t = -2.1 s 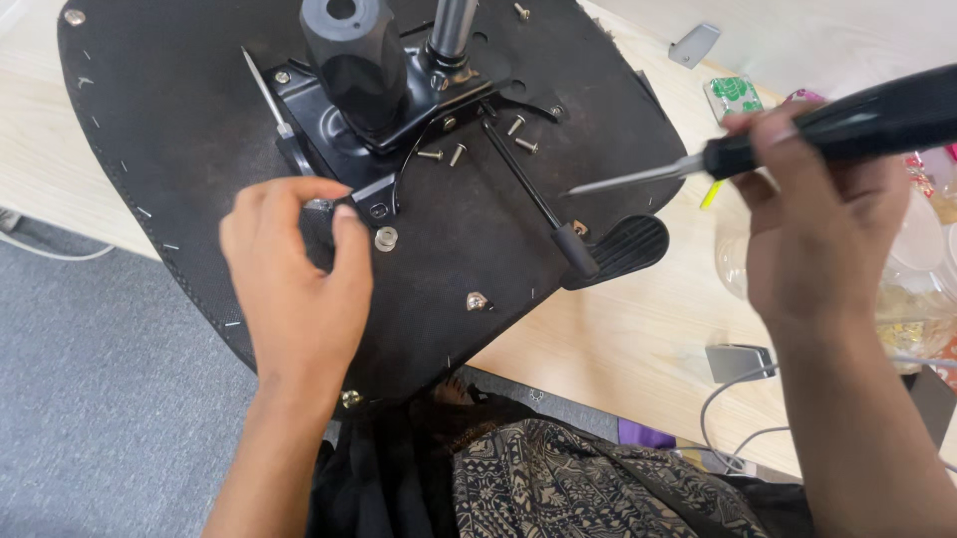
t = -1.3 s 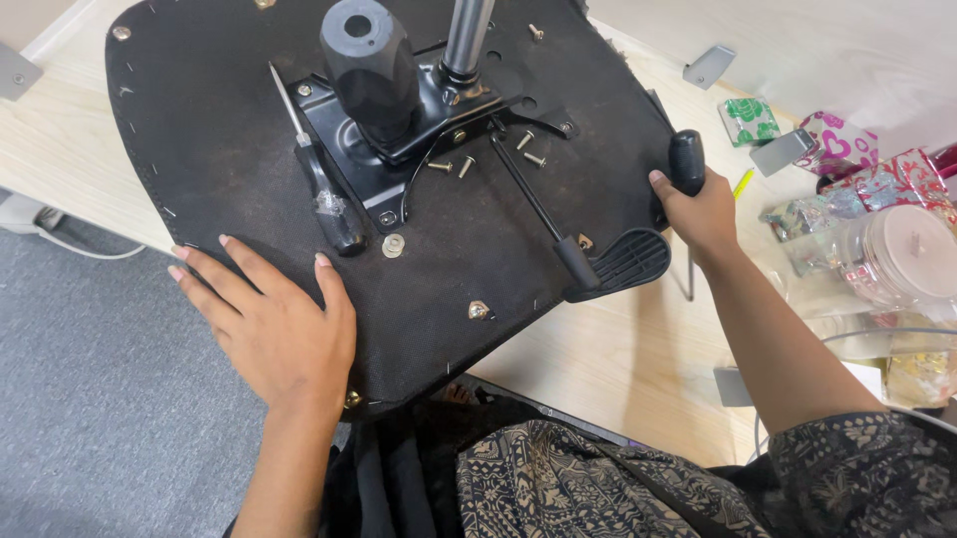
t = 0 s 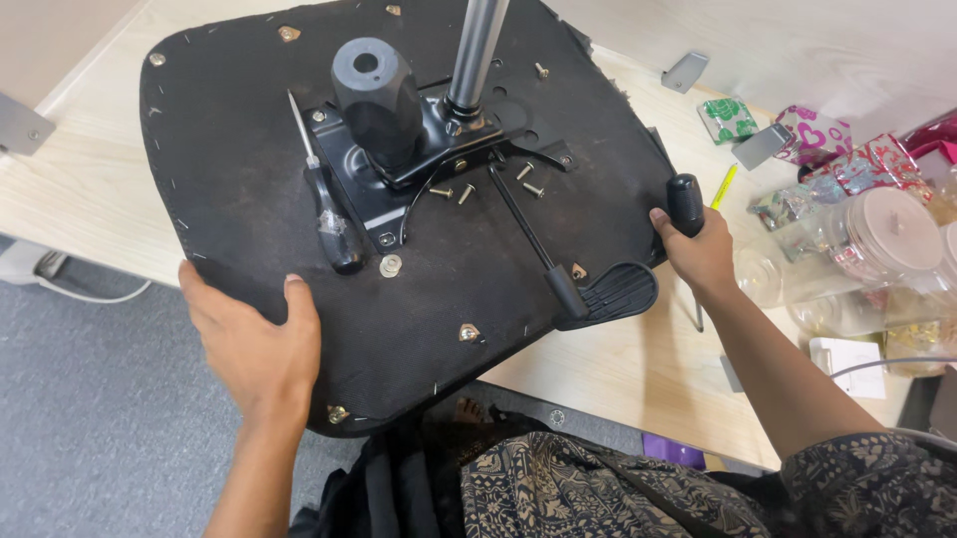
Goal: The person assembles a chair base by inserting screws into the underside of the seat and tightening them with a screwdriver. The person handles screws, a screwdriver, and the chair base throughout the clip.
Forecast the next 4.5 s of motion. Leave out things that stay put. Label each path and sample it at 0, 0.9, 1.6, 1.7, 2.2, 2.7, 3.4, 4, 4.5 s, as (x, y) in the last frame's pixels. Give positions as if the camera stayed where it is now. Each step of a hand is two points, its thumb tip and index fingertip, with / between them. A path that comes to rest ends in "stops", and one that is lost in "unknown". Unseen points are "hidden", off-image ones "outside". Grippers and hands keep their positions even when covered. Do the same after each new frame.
black office chair seat with mechanism: (407, 187) (448, 162) (454, 139) (451, 138) (462, 144) (459, 145) (463, 170) stops
large screwdriver with ribbed black handle: (689, 239) (697, 267) (704, 249) (708, 254) (700, 238) (648, 254) (695, 242) (753, 201) (738, 192)
small metal screw: (534, 190) (534, 190) (534, 190) (534, 190) (534, 190) (534, 190) (534, 190) (505, 231) (485, 260)
left hand: (294, 281)/(175, 264) (311, 206)/(208, 157) (313, 165)/(212, 129) (313, 181)/(209, 151) (343, 210)/(250, 227) (301, 170)/(209, 175) (313, 182)/(269, 134) (508, 241)/(511, 207) (490, 243)/(487, 243)
right hand: (655, 214)/(673, 234) (665, 243)/(681, 270) (677, 242)/(677, 238) (678, 235)/(678, 237) (675, 227)/(687, 208) (637, 254)/(646, 213) (667, 240)/(681, 208) (729, 175)/(727, 185) (731, 160)/(722, 167)

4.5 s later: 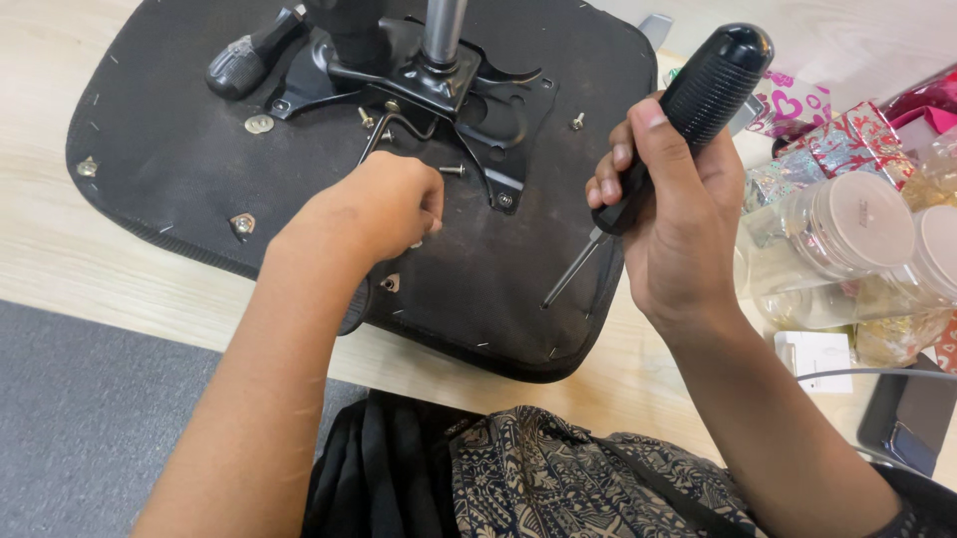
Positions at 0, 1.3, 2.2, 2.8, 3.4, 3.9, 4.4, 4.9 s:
large screwdriver with ribbed black handle: (665, 149) (604, 169) (593, 167) (557, 188) (533, 140) (475, 152) (464, 161) (473, 162)
small metal screw: (417, 244) hidden hidden (398, 287) stops
left hand: (426, 225)/(424, 225) (390, 275)/(391, 262) (396, 286)/(386, 284) (440, 234)/(399, 218) (413, 314)/(385, 313) (412, 285)/(396, 299) (413, 282)/(398, 284) (410, 286)/(402, 288)
right hand: (654, 113)/(648, 122) (582, 136)/(582, 141) (568, 136)/(574, 135) (520, 185)/(527, 170) (513, 171)/(533, 124) (453, 192)/(470, 131) (440, 208)/(456, 137) (449, 206)/(464, 130)

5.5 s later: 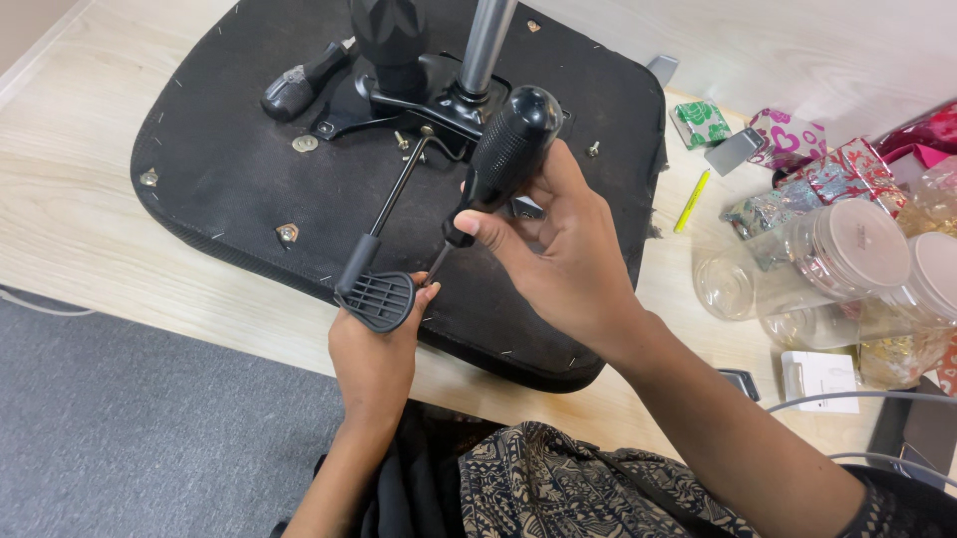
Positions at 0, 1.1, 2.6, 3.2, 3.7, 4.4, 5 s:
large screwdriver with ribbed black handle: (495, 179) (476, 184) (434, 210) (446, 203) (422, 210) (447, 185) (443, 185)
left hand: (431, 285)/(424, 278) (423, 285)/(417, 274) (422, 289)/(419, 273) (420, 290)/(422, 275) (439, 336)/(413, 304) (496, 194)/(432, 126) (475, 182)/(441, 98)
right hand: (466, 220)/(485, 155) (445, 234)/(451, 174) (426, 270)/(427, 245) (420, 265)/(411, 216) (425, 266)/(412, 215) (437, 250)/(436, 223) (442, 258)/(428, 228)

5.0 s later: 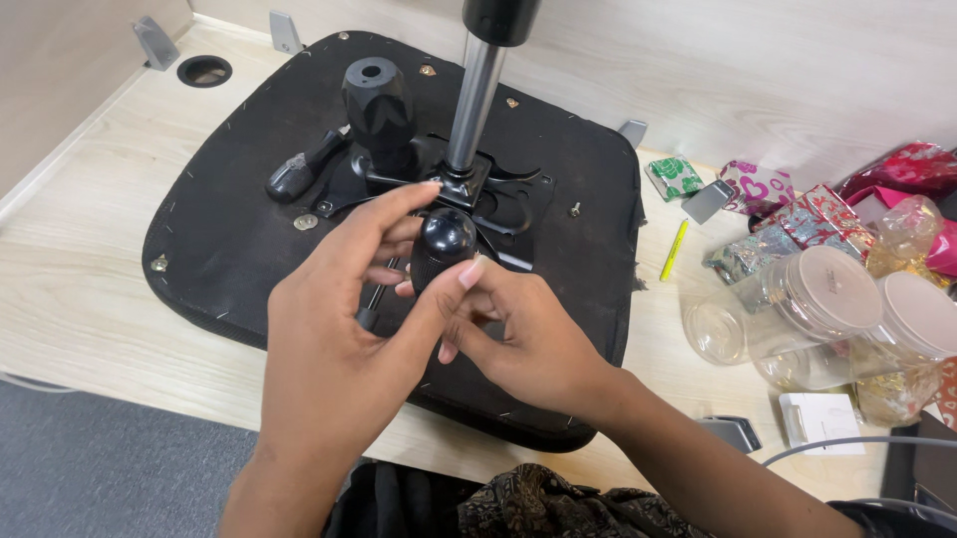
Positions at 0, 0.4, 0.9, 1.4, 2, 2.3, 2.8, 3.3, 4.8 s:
large screwdriver with ribbed black handle: (440, 266) (425, 263) (431, 282) (417, 281) (417, 283) (406, 278) (381, 273) (391, 265) (409, 281)
left hand: (468, 268)/(435, 198) (464, 259)/(429, 190) (477, 279)/(450, 216) (480, 257)/(440, 221) (456, 234)/(467, 252) (437, 234)/(447, 249) (398, 180)/(405, 198) (409, 174)/(419, 207) (381, 172)/(393, 190)
right hand: (441, 327)/(427, 301) (423, 319)/(428, 297) (431, 341)/(426, 315) (421, 331)/(420, 273) (420, 331)/(420, 306) (432, 336)/(424, 328) (420, 340)/(426, 317) (422, 341)/(407, 283) (413, 333)/(421, 284)

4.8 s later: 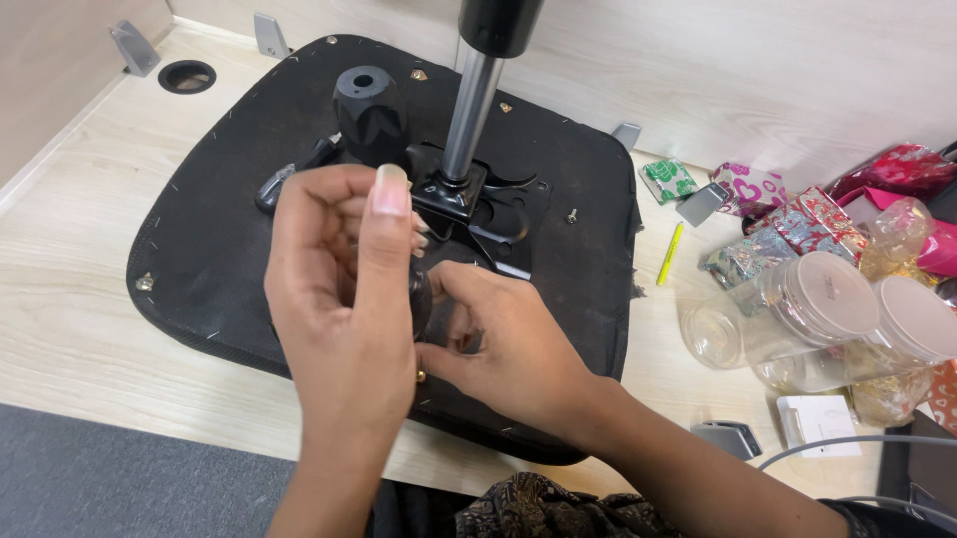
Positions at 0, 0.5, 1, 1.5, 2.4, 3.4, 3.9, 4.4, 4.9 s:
large screwdriver with ribbed black handle: (414, 303) (432, 293) (424, 291) (420, 284) (426, 293) (452, 292) (467, 306) (503, 300) (427, 313)
left hand: (386, 196)/(398, 212) (442, 181)/(457, 212) (472, 191)/(441, 199) (471, 188)/(432, 193) (480, 204)/(445, 210) (519, 260)/(461, 252) (497, 314)/(475, 278) (569, 318)/(524, 253) (456, 339)/(459, 266)
right hand: (417, 353)/(424, 302) (431, 346)/(439, 330) (433, 332)/(432, 298) (437, 342)/(437, 318) (436, 352)/(435, 314) (441, 346)/(450, 314) (458, 362)/(441, 324) (490, 293)/(461, 294) (440, 366)/(430, 324)

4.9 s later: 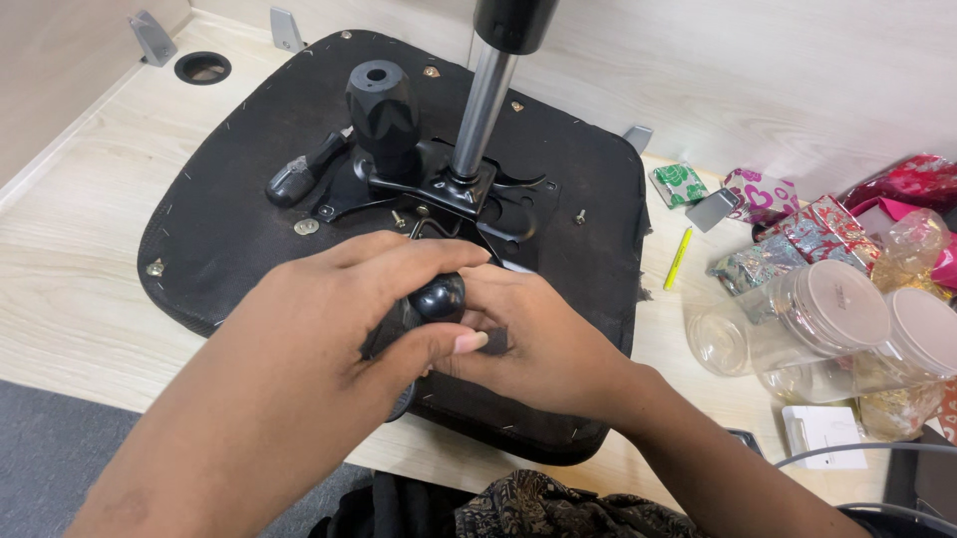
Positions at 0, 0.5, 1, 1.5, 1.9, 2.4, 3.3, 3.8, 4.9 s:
large screwdriver with ribbed black handle: (434, 309) (437, 295) (414, 288) (467, 356) (423, 288) (479, 343) (451, 314) (419, 300) (428, 291)
left hand: (462, 334)/(467, 263) (469, 326)/(439, 245) (435, 303)/(405, 201) (537, 357)/(548, 302) (425, 306)/(414, 231) (553, 343)/(544, 282) (513, 309)/(483, 233) (433, 329)/(422, 273) (452, 317)/(455, 245)
right hand: (445, 363)/(436, 320) (428, 347)/(425, 290) (430, 343)/(428, 312) (444, 387)/(440, 334) (423, 353)/(436, 327) (448, 355)/(431, 335) (435, 365)/(428, 342) (418, 363)/(415, 315) (416, 355)/(436, 314)

